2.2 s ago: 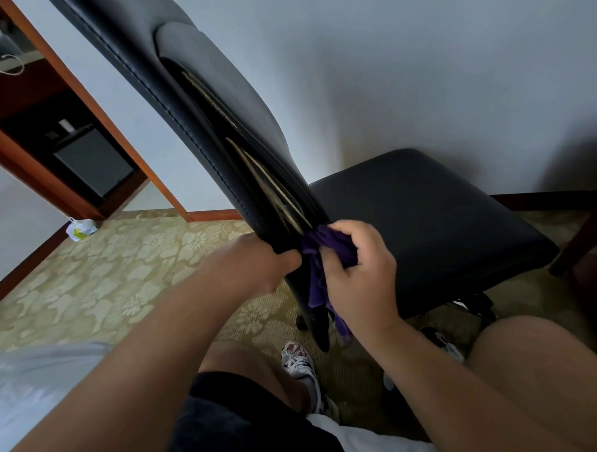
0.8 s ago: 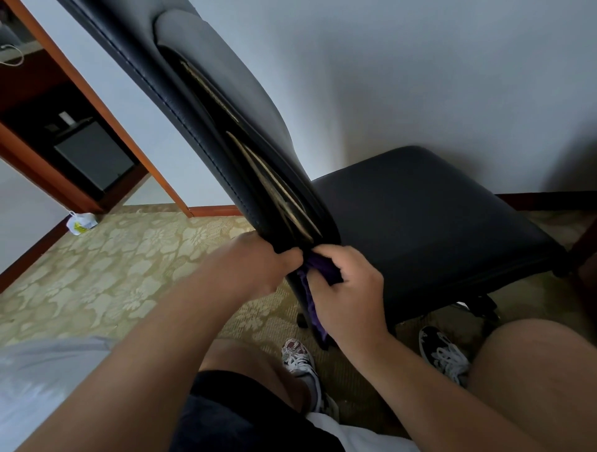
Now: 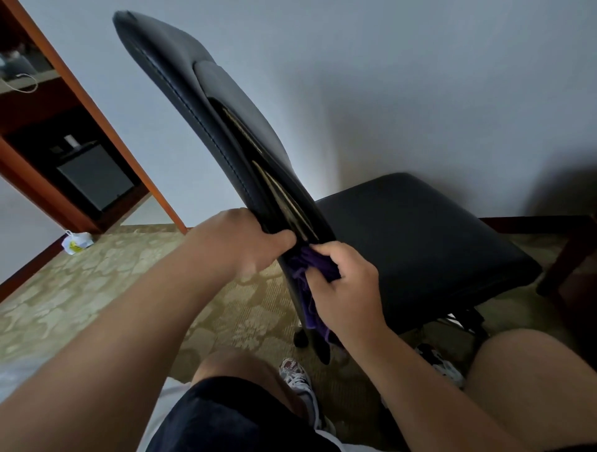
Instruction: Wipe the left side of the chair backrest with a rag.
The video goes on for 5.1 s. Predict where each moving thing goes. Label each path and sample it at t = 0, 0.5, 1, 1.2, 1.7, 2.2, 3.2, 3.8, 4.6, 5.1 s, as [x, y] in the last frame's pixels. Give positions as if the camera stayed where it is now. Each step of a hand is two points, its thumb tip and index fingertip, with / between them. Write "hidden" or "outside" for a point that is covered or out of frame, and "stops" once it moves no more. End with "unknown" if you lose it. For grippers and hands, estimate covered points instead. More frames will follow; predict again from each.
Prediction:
purple rag: [312, 275] [319, 268] [325, 280] [328, 261] [336, 253] [339, 313] [317, 295] [306, 333] [324, 325] [294, 250]
black leather swivel chair: [326, 231] [332, 224] [336, 226] [336, 221] [337, 217] [337, 228] [326, 229] [330, 228] [317, 222] [309, 210]
left hand: [297, 226]/[269, 256] [300, 230]/[296, 241] [290, 232]/[282, 229] [305, 229]/[270, 253] [305, 229]/[273, 253] [273, 235]/[290, 207] [247, 239]/[278, 232] [255, 249]/[284, 233] [243, 245]/[268, 237] [241, 244]/[260, 234]
right hand: [313, 266]/[309, 250] [322, 259]/[317, 241] [325, 269]/[322, 250] [327, 254]/[323, 234] [334, 242]/[334, 231] [348, 289]/[352, 289] [308, 287]/[312, 279] [307, 321]/[311, 315] [320, 305]/[324, 301] [291, 239]/[291, 229]

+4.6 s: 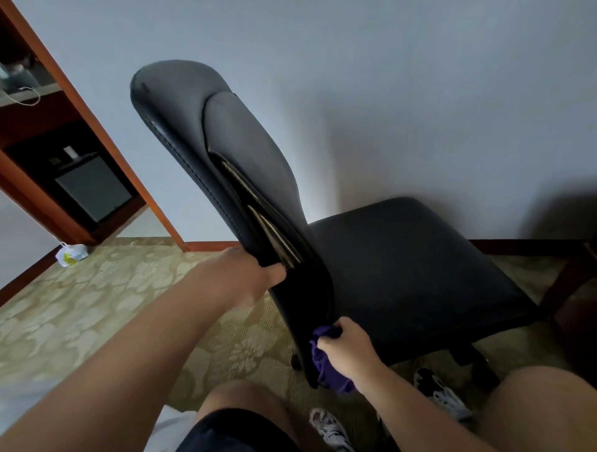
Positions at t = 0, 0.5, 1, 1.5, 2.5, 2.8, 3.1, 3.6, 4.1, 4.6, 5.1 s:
purple rag: [326, 359] [299, 289] [298, 279] [294, 278] [277, 285] [284, 299] [272, 289] [274, 284] [270, 269] [269, 265] [273, 276]
black leather swivel chair: [321, 259] [313, 247] [309, 243] [297, 242] stops
left hand: [247, 282]/[272, 274] [246, 281]/[265, 269] [245, 281]/[262, 269] [246, 208]/[224, 236] [217, 233]/[255, 216] [219, 235]/[252, 216] [220, 237]/[253, 219] [222, 240]/[249, 219] [224, 236]/[252, 217] [223, 235]/[252, 218] [217, 233]/[250, 215]
right hand: [322, 337]/[326, 334] [296, 277]/[296, 269] [294, 263]/[290, 239] [296, 264]/[290, 245] [274, 269]/[273, 261] [284, 280]/[289, 278] [270, 259]/[276, 260] [273, 258]/[275, 250] [269, 241]/[271, 235] [269, 244]/[269, 235] [275, 254]/[274, 245]

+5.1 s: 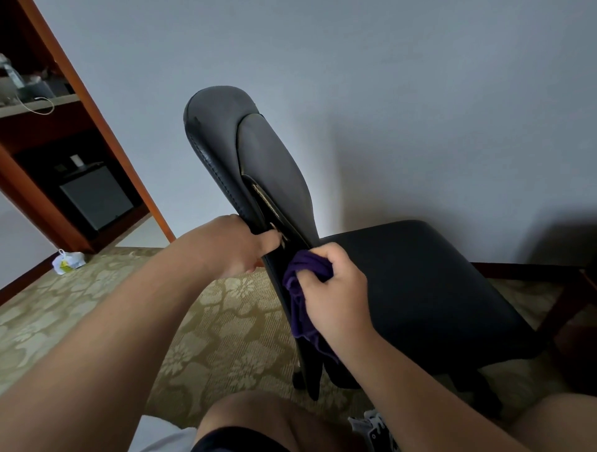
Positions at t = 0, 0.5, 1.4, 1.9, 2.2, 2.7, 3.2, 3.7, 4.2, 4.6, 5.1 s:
purple rag: [301, 291] [301, 304] [308, 296] [299, 279] [323, 302] [300, 255] [301, 294] [296, 277] [276, 234] [285, 251] [296, 264]
left hand: [249, 248]/[278, 232] [258, 246]/[277, 236] [254, 245]/[282, 227] [261, 250]/[280, 236] [262, 243]/[284, 224] [246, 146]/[225, 199] [223, 156]/[224, 136] [243, 167]/[223, 193] [227, 185]/[245, 157] [224, 184]/[245, 157] [222, 183]/[242, 155]
right hand: [303, 270]/[303, 261] [299, 288]/[299, 273] [316, 264]/[319, 265] [301, 240]/[307, 243] [328, 276]/[329, 277] [300, 235]/[290, 223] [301, 275]/[295, 259] [296, 255]/[297, 250] [271, 211]/[271, 204] [280, 224]/[277, 217] [298, 234]/[296, 231]

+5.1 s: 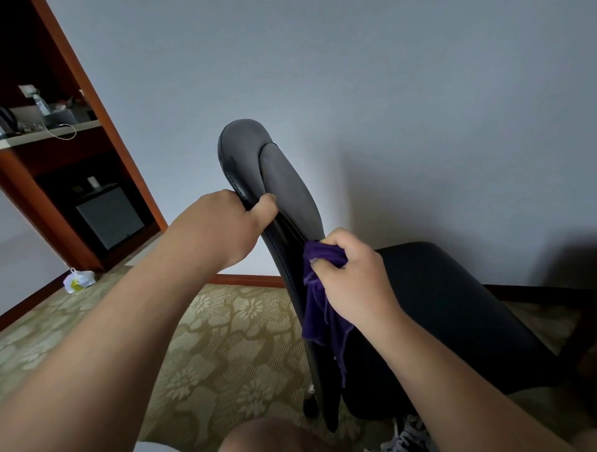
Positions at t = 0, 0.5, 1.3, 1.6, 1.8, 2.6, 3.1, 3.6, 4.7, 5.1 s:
purple rag: [319, 291] [317, 294] [309, 289] [311, 297] [308, 290] [326, 289] [311, 292] [303, 318] [323, 300] [306, 346]
left hand: [249, 213]/[269, 187] [246, 216]/[270, 186] [246, 214]/[267, 185] [247, 216]/[268, 186] [244, 215]/[265, 187] [243, 217]/[265, 187] [246, 216]/[266, 187] [247, 218]/[255, 196] [243, 215]/[264, 182] [246, 218]/[264, 187]
right hand: [320, 261]/[319, 258] [310, 256]/[308, 249] [293, 220]/[306, 229] [305, 238]/[321, 254] [300, 233]/[313, 257] [320, 245]/[323, 245] [308, 261]/[315, 247] [276, 204]/[269, 203] [309, 308]/[315, 296] [325, 287]/[328, 283]

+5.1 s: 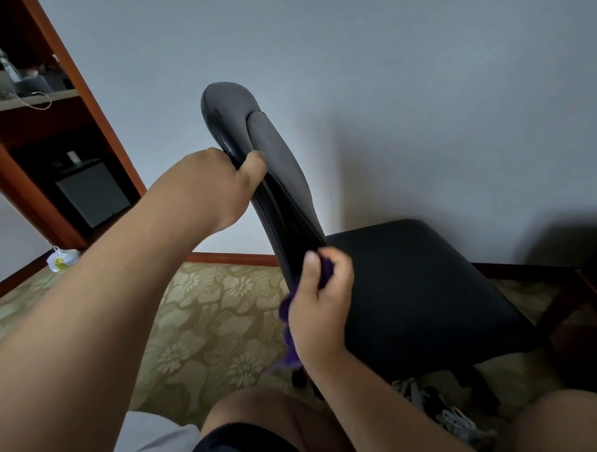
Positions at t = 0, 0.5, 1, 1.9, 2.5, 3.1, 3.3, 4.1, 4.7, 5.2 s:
purple rag: [293, 312] [331, 335] [312, 274] [324, 356] [339, 332] [280, 233] [284, 229] [273, 191] [254, 176] [256, 188]
black leather swivel chair: [328, 250] [337, 258] [338, 259] [340, 254] [337, 253] [336, 252] [332, 249] [316, 227] [301, 227] [293, 226]
left hand: [230, 181]/[250, 148] [247, 169]/[257, 146] [250, 173]/[262, 132] [247, 171]/[257, 144] [242, 168]/[250, 141] [257, 156]/[215, 194] [251, 156]/[211, 194] [198, 65]/[192, 123] [204, 103]/[193, 114] [200, 107]/[191, 118]
right hand: [313, 254]/[316, 251] [344, 302]/[350, 287] [324, 245]/[337, 222] [349, 330]/[349, 326] [329, 331]/[341, 320] [278, 216]/[303, 184] [280, 228]/[301, 199] [270, 176]/[275, 148] [233, 147]/[232, 144] [232, 154]/[233, 153]

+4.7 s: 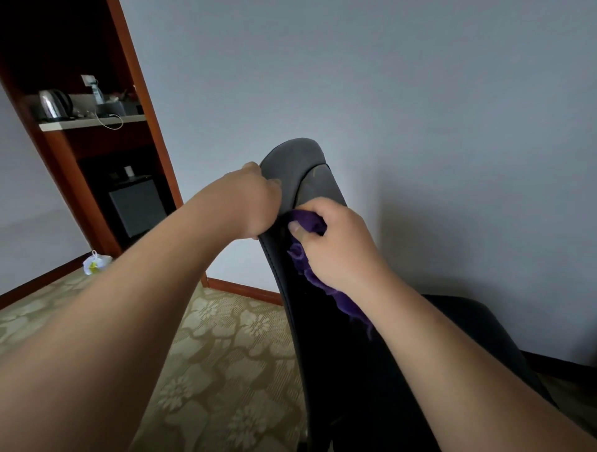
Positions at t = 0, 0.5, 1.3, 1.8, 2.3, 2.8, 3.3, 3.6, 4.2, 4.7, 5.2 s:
purple rag: [308, 256] [309, 270] [304, 302] [313, 267] [316, 252] [317, 267] [314, 242] [289, 302] [305, 280] [307, 315] [300, 293]
black leather swivel chair: [350, 317] [341, 315] [341, 314] [340, 312] [339, 309] [337, 303] [336, 304] [342, 312] [347, 324] [355, 334] [354, 339]
left hand: [270, 175]/[255, 181] [264, 178]/[253, 184] [264, 178]/[255, 182] [261, 175]/[253, 178] [262, 177]/[252, 182] [261, 177]/[254, 180] [258, 176]/[252, 181] [258, 176]/[252, 179] [258, 176]/[253, 177] [263, 182]/[261, 183] [253, 182]/[254, 190]
right hand: [291, 222]/[291, 220] [289, 231]/[291, 229] [287, 257]/[281, 249] [287, 211]/[291, 212] [288, 199]/[295, 201] [287, 207]/[296, 211] [290, 194]/[298, 202] [283, 241]/[286, 248] [297, 201]/[296, 211] [311, 319]/[312, 295] [304, 262]/[299, 245]

